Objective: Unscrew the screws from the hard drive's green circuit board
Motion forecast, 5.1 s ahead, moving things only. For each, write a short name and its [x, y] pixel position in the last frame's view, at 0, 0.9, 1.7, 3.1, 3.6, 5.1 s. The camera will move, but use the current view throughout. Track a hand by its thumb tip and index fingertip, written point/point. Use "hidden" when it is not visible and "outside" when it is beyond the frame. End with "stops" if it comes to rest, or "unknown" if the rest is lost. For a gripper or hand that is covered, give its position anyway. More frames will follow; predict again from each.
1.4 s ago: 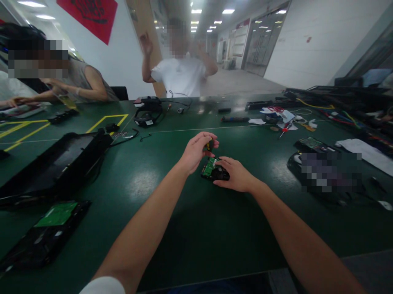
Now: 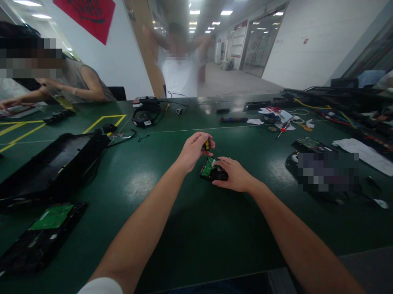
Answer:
left hand: [210, 135]/[212, 139] [213, 136]/[210, 139] [213, 137]/[211, 140] [212, 138]/[216, 140] [218, 141]/[215, 141] [212, 136]/[211, 141]

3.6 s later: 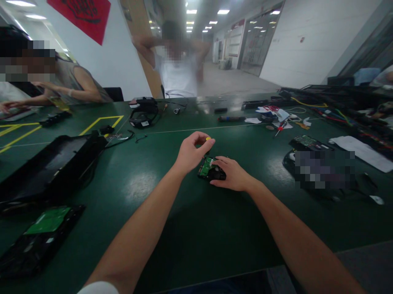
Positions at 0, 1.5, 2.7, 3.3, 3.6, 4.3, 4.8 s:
left hand: [213, 140]/[211, 140] [207, 135]/[207, 140] [208, 136]/[211, 141] [204, 136]/[208, 141] [203, 135]/[207, 138] [211, 139]/[210, 142] [207, 137]/[212, 141]

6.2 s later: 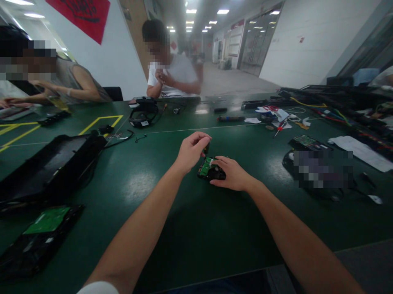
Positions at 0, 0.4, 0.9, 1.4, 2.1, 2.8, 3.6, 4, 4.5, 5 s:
left hand: [209, 138]/[212, 140] [209, 137]/[211, 141] [204, 136]/[207, 139] [207, 138]/[212, 141] [204, 138]/[205, 138] [209, 141]/[212, 143] [208, 137]/[210, 141] [202, 133]/[204, 137] [206, 136]/[210, 139] [209, 138]/[210, 141]

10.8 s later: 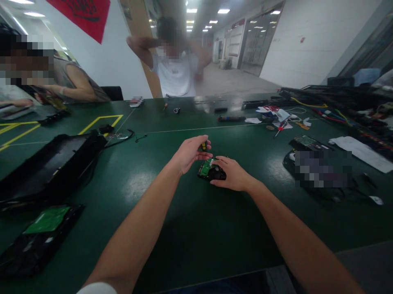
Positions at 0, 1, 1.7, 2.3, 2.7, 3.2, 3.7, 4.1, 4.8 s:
left hand: [207, 134]/[211, 142] [206, 137]/[211, 141] [213, 137]/[215, 144] [206, 135]/[210, 142] [206, 135]/[211, 141] [209, 137]/[214, 142] [203, 137]/[206, 141] [211, 139]/[213, 142] [213, 143]/[213, 147]

